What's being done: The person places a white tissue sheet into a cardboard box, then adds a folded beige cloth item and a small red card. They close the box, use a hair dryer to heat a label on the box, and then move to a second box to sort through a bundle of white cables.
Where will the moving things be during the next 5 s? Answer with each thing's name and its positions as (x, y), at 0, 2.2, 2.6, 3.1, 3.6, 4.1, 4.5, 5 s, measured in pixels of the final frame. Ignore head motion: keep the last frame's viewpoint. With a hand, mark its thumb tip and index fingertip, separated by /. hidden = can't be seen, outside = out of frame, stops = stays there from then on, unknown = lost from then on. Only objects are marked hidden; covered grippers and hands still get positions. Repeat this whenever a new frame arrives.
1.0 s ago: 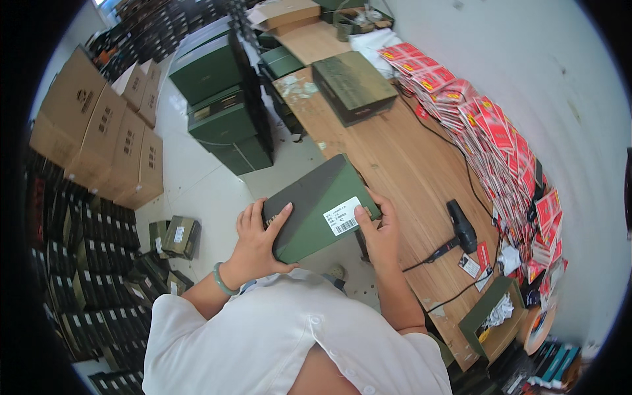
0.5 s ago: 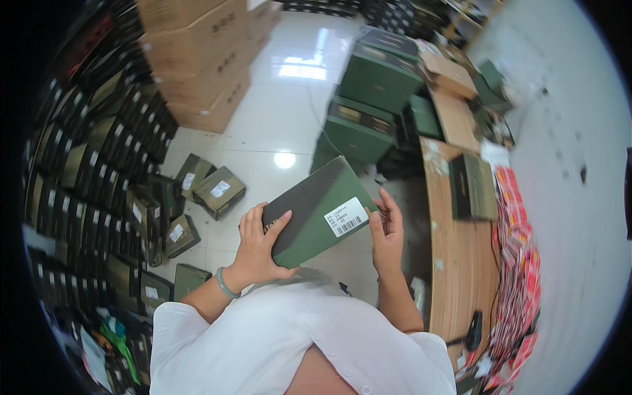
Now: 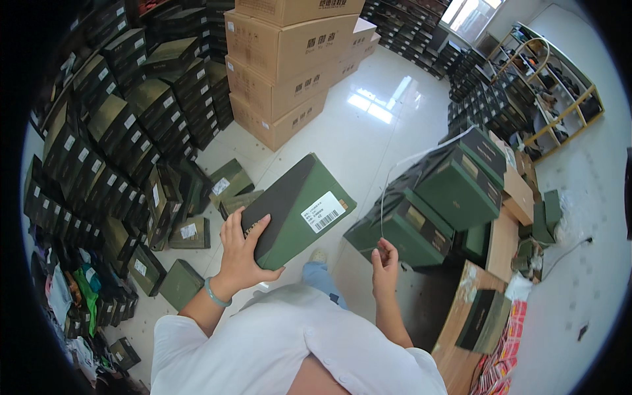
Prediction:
green shoebox with barcode label: (296, 210) (444, 74) (482, 95) (505, 124) stops
left hand: (278, 268)/(268, 218) (437, 64)/(445, 58) (476, 86)/(484, 81) (501, 117)/(510, 115) (508, 122)/(514, 122) (503, 140)/(502, 143) (502, 154)/(498, 156) (500, 152)/(500, 157)
right hand: (374, 250)/(381, 240) (450, 92)/(453, 92) (467, 120)/(471, 121) (490, 143)/(493, 145) (497, 150)/(504, 153) (498, 156)/(509, 159) stops

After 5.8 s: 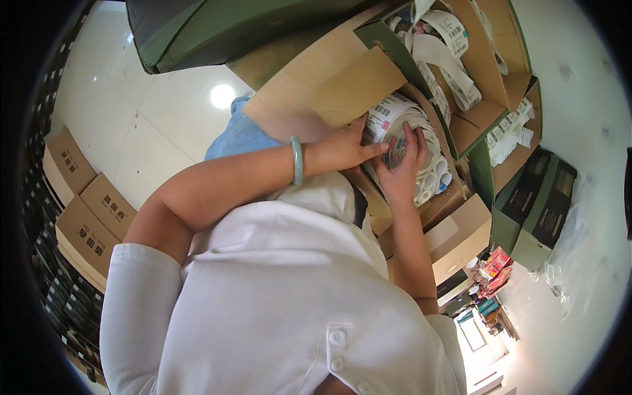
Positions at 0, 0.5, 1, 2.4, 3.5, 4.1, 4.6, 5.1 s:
left hand: (376, 148)/(365, 109) (366, 144)/(365, 111) (361, 142)/(365, 111) (371, 143)/(364, 132) (370, 143)/(367, 131) (363, 137)/(363, 121) (359, 137)/(373, 119) (378, 139)/(374, 121)
right hand: (372, 153)/(407, 124) (365, 150)/(405, 122) (368, 146)/(406, 120) (373, 153)/(410, 124) (387, 160)/(407, 128) (378, 143)/(416, 121) (383, 150)/(409, 124) (385, 153)/(410, 127)

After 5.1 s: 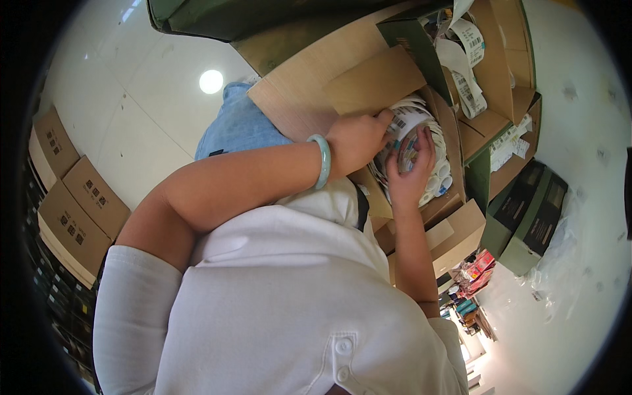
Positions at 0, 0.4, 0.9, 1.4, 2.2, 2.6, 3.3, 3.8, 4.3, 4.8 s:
left hand: (388, 138)/(384, 119) (377, 135)/(381, 114) (372, 135)/(385, 118) (380, 139)/(379, 118) (373, 136)/(382, 127) (389, 140)/(382, 127) (379, 137)/(379, 126) (375, 139)/(379, 129) (385, 132)/(378, 124) (380, 141)/(378, 117)
right hand: (392, 152)/(421, 128) (385, 146)/(422, 126) (392, 151)/(420, 131) (380, 151)/(395, 127) (393, 158)/(402, 142) (389, 158)/(399, 142) (385, 153)/(398, 136) (393, 158)/(406, 140) (385, 154)/(394, 133) (385, 151)/(406, 131)

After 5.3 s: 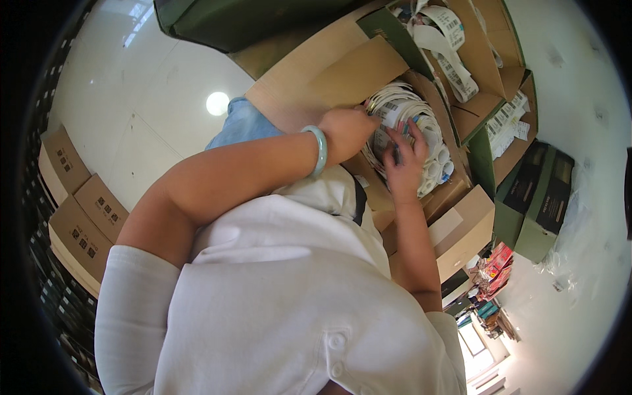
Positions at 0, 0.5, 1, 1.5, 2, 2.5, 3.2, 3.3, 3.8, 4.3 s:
left hand: (360, 135)/(368, 123) (353, 146)/(358, 135) (361, 146)/(383, 140) (357, 145)/(382, 141) (354, 146)/(372, 142) (354, 151)/(361, 143) (355, 150)/(359, 145) (355, 150)/(365, 144) (356, 146)/(382, 137) (352, 148)/(363, 144)
right hand: (391, 147)/(389, 130) (396, 149)/(394, 132) (392, 149)/(397, 123) (390, 147)/(403, 117) (392, 144)/(404, 116) (394, 144)/(405, 116) (396, 142)/(406, 118) (396, 143)/(402, 119) (393, 140)/(392, 120) (392, 141)/(398, 121)

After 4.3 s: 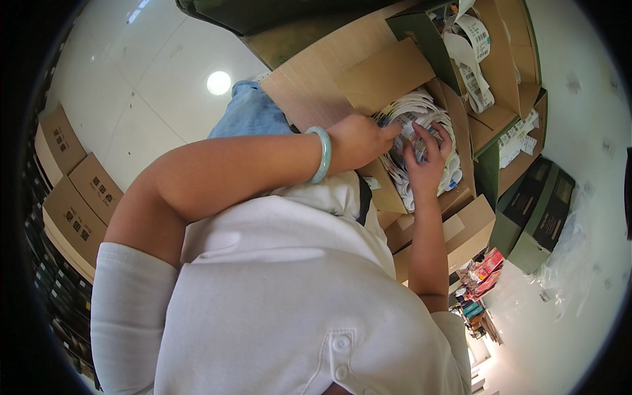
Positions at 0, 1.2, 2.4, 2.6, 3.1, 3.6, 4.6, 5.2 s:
left hand: (367, 148)/(378, 145) (371, 147)/(401, 148) (367, 150)/(380, 144) (368, 148)/(385, 143) (373, 144)/(404, 138) (367, 147)/(380, 140) (383, 163)/(405, 145) (374, 161)/(401, 142)
right hand: (406, 145)/(415, 126) (405, 159)/(420, 125) (412, 145)/(419, 132) (412, 146)/(423, 128) (408, 145)/(429, 122) (411, 146)/(429, 122) (413, 146)/(435, 124) (413, 145)/(434, 124)

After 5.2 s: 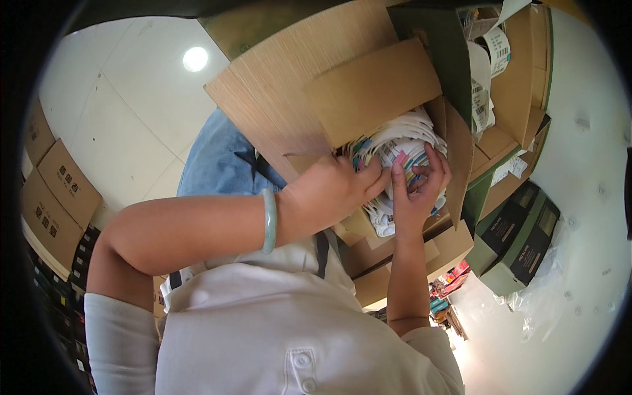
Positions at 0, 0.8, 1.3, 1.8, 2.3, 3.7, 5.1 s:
left hand: (348, 186)/(383, 166) (348, 183)/(377, 163) (354, 182)/(391, 172) (354, 185)/(380, 174) (349, 187)/(370, 177) (355, 182)/(386, 170) (352, 174)/(374, 157)
right hand: (395, 166)/(426, 144) (393, 169)/(426, 141) (396, 172)/(428, 141) (394, 172)/(433, 140) (394, 171)/(443, 140) stops

